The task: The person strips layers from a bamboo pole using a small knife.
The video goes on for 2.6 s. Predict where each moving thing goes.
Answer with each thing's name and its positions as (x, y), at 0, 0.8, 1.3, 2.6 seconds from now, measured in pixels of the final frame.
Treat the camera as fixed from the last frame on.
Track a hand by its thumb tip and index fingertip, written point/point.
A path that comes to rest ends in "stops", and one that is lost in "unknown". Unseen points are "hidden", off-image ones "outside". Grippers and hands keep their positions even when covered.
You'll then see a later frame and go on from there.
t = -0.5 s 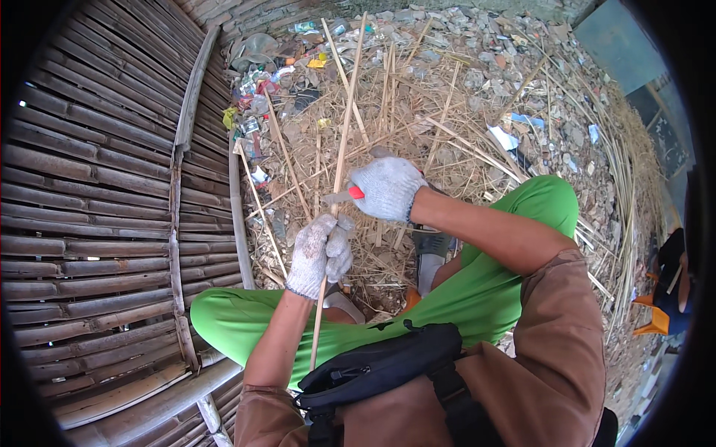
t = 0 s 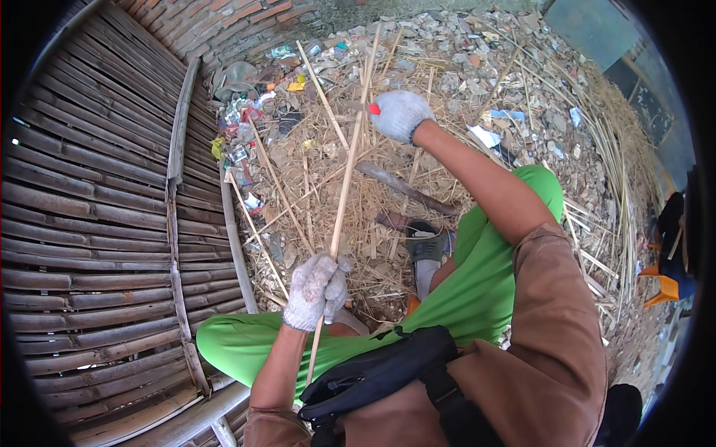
long thin bamboo strip: (345, 196) (339, 217) (327, 216) (323, 214)
small red-handled knife: (370, 108) (349, 219) (348, 197) (337, 222)
left hand: (331, 258)/(345, 267) (339, 246)/(339, 257) (331, 243)/(328, 247) (329, 243)/(320, 242)
right hand: (374, 116)/(385, 117) (356, 221)/(367, 217) (355, 203)/(364, 199) (346, 224)/(358, 220)

